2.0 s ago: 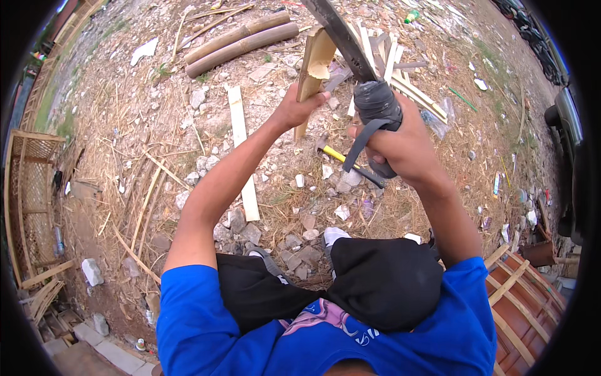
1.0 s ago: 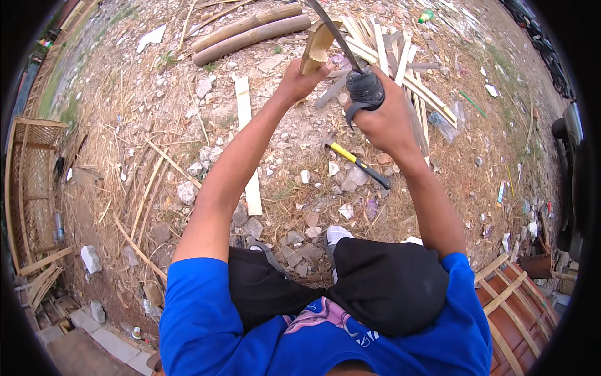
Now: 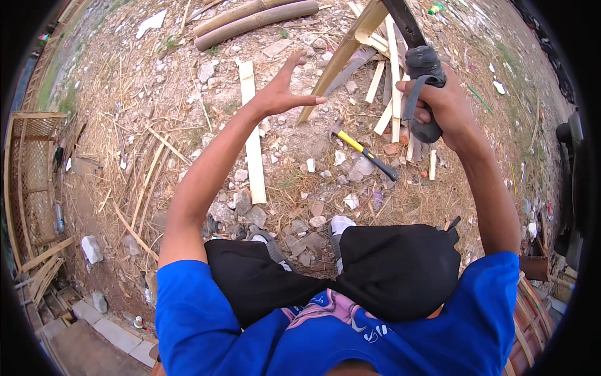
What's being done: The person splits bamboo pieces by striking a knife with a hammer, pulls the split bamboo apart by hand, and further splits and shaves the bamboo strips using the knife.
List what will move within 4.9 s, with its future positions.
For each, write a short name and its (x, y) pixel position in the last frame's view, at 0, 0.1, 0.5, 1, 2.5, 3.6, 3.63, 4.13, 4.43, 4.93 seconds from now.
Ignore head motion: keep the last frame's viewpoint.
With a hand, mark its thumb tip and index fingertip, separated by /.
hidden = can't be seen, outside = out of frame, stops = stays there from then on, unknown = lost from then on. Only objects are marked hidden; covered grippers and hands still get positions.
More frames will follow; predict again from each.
machete with black wrapped handle: (414, 39) (398, 48) (386, 63) (364, 62) (449, 55) (447, 83) (447, 88) (505, 59) (322, 47) (203, 88)
long split bamboo piece: (338, 61) (330, 61) (325, 68) (310, 69) (382, 63) (393, 77) (395, 78) (397, 19) (232, 59) (191, 98)
left hand: (324, 103)/(301, 51) (335, 100)/(318, 57) (342, 86)/(333, 91) (331, 82)/(327, 88) (401, 89)/(388, 67) (404, 94)/(401, 89) (404, 96)/(401, 89) (392, 48)/(380, 39) (249, 55)/(250, 56) (206, 108)/(197, 100)
right hand: (400, 86)/(406, 80) (387, 100)/(391, 92) (374, 119)/(376, 98) (358, 131)/(352, 104) (409, 111)/(413, 92) (413, 134)/(429, 114) (414, 137)/(429, 116) (454, 121)/(458, 79) (298, 95)/(293, 64) (207, 140)/(222, 124)

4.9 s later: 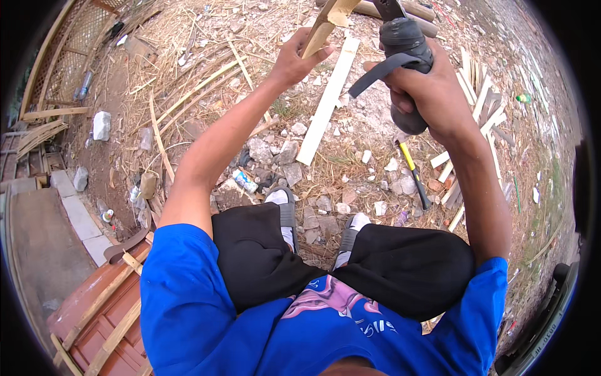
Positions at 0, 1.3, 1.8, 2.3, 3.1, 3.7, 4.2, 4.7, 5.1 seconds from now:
machete with black wrapped handle: (400, 33) (504, 62) (402, 26) (404, 22) (405, 32) (455, 33) (412, 31) (464, 89) (540, 113)
long split bamboo piece: (321, 32) (318, 49) (334, 36) (347, 26) (349, 28) (364, 20) (348, 32) (350, 25) (461, 68)
left hand: (332, 49)/(323, 38) outside/(361, 4) (355, 47)/(348, 22) (362, 30)/(356, 42) (366, 36)/(363, 44) (388, 27)/(379, 31) (341, 80)/(317, 31) (374, 22)/(365, 18) (481, 104)/(474, 55)
right hand: (372, 70)/(388, 69) outside (383, 40)/(382, 26) (398, 61)/(393, 43) (395, 81)/(403, 68) (430, 61)/(444, 68) (401, 70)/(410, 63) (441, 25)/(437, 14) (523, 124)/(525, 142)

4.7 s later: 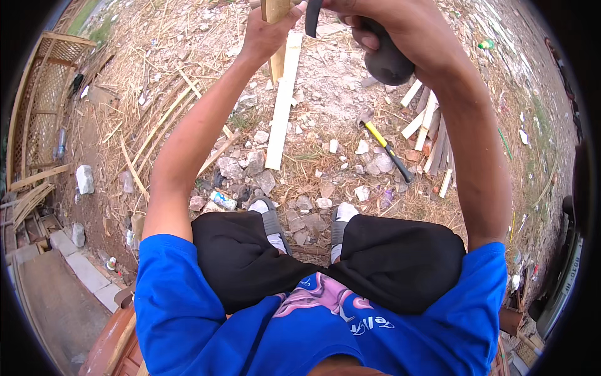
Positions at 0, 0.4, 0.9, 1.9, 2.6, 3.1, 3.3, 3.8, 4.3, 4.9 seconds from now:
machete with black wrapped handle: (383, 47) (495, 47) (441, 32) (433, 43) (438, 45) (425, 49) (421, 44) (427, 56) (420, 53) (410, 54)
long split bamboo piece: (277, 23) (401, 31) (384, 35) (391, 35) (389, 38) (383, 42) (381, 41) (385, 44) (380, 46) (374, 48)
left hand: (298, 14)/(292, 12) (431, 60)/(413, 13) (409, 41)/(402, 28) (413, 45)/(405, 47) (413, 41)/(405, 39) (395, 49)/(384, 39) (393, 47)/(383, 37) (398, 50)/(387, 41) (393, 48)/(382, 41) (388, 45)/(377, 39)
right hand: outside (479, 66)/(488, 85) (425, 55)/(429, 52) (416, 66)/(424, 55) (419, 73)/(427, 69) (408, 70)/(413, 60) (406, 67)/(410, 54) (409, 83)/(409, 70) (406, 81)/(406, 71) (393, 70)/(404, 55)

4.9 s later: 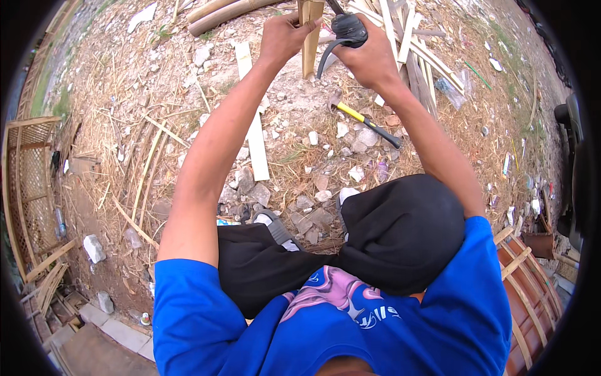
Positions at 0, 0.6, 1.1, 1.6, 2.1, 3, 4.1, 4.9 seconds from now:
long split bamboo piece: (311, 30) (310, 28) (311, 28) (308, 31) (308, 26) (311, 20) (322, 23) (318, 23)
left hand: (323, 22)/(311, 20) (319, 21)/(308, 19) (322, 21)/(314, 11) (312, 24)/(302, 16) (307, 28)/(297, 23) outside outside unknown
right hand: (334, 44)/(340, 25) (336, 46)/(336, 33) (341, 41)/(339, 23) (329, 50)/(324, 30) (333, 53)/(332, 44) (348, 60)/(344, 48) (360, 64)/(355, 55) (353, 68)/(345, 51)

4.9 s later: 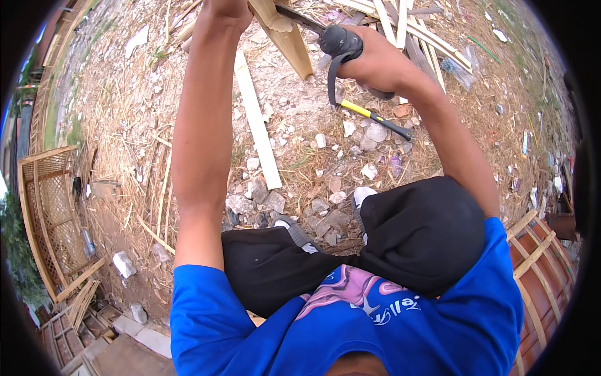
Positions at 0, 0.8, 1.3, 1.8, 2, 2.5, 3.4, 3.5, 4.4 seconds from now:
machete with black wrapped handle: (320, 31) (321, 46) (325, 45) (326, 39) (321, 38) (312, 42) (302, 62) (302, 64) (312, 73)
long split bamboo piece: (285, 34) (291, 44) (292, 45) (297, 40) (297, 41) (285, 34) (273, 34) (273, 34) (277, 39)
right hand: (337, 71)/(327, 53) (325, 74)/(330, 47) (327, 79)/(326, 59) (328, 78)/(330, 60) (320, 77)/(324, 55) (310, 76)/(320, 47) (311, 94)/(317, 78) (309, 93)/(316, 77) (317, 103)/(318, 91)

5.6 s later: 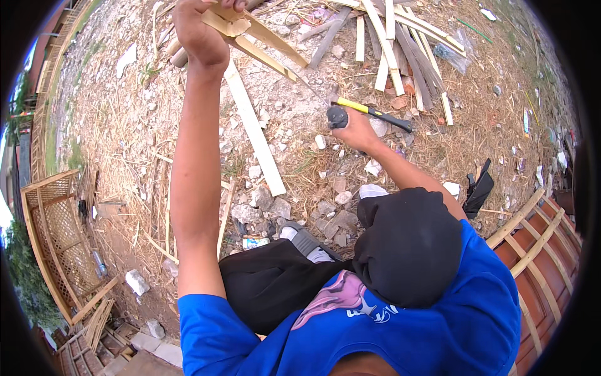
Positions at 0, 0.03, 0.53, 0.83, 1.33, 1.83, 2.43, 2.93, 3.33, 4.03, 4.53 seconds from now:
machete with black wrapped handle: (319, 98) (323, 100) (331, 144) (350, 150) stops
long split bamboo piece: (249, 39) (249, 41) (139, 63) (158, 70) (266, 82) (280, 106) (293, 124) (297, 120) (294, 130) (306, 104) (418, 40)
narrow bamboo strip: hidden hidden hidden hidden hidden hidden hidden (303, 103) (353, 78) (321, 89) (423, 31)
left hand: outside (190, 2)/outside unknown
right hand: (333, 131)/(339, 116) (337, 135)/(342, 120) (362, 169)/(360, 148) (387, 100)/(359, 84) (448, 73)/(397, 55) (341, 161)/(329, 117) (338, 167)/(332, 173) (343, 154)/(337, 156) (360, 130)/(352, 133) (347, 146)/(335, 132) (406, 27)/(403, 20)

